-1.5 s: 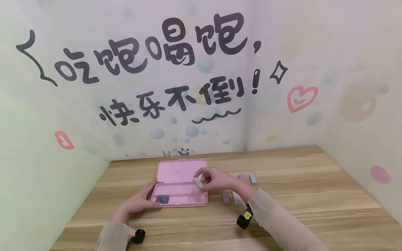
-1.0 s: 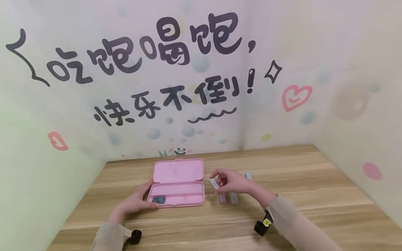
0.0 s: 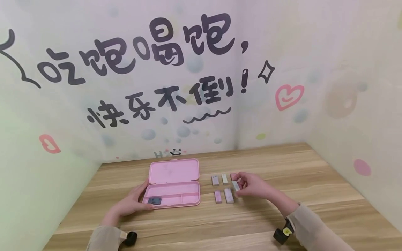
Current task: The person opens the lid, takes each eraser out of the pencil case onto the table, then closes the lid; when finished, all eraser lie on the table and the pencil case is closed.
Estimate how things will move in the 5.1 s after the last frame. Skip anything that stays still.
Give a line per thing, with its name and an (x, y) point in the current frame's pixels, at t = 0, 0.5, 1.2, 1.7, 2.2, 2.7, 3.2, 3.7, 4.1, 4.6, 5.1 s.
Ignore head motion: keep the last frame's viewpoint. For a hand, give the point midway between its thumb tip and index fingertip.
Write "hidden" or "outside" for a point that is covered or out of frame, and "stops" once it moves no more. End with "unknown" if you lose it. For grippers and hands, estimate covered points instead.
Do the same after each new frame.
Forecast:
light gray eraser: (236, 186) (238, 188) (238, 192) stops
right hand: (234, 188) (236, 191) (236, 194) (236, 194) (229, 188) (191, 189) (165, 192) (157, 198) (156, 199) (154, 201) (153, 202)

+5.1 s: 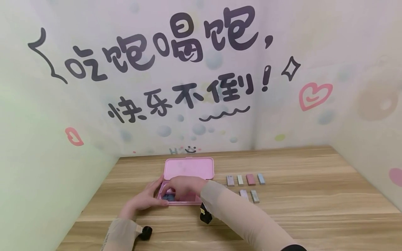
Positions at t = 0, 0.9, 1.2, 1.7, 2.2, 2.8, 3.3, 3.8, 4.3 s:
dark blue eraser: (169, 197) (175, 185) (180, 180) (193, 182) (216, 185) (250, 188) (263, 189) (266, 192) (266, 194)
right hand: (168, 198) (175, 185) (181, 181) (192, 182) (214, 185) (248, 189) (262, 189) (264, 193) (264, 195)

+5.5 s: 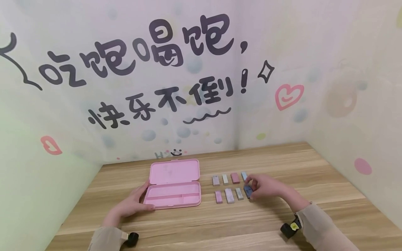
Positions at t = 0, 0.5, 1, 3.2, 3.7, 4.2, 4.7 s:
pink pencil case: (173, 185) (173, 185) (173, 185) (172, 193) stops
left hand: (151, 192) (151, 192) (151, 192) (149, 182) (153, 191) (154, 193) (156, 193)
right hand: (246, 190) (226, 161) (207, 151) (189, 185) (190, 195) stops

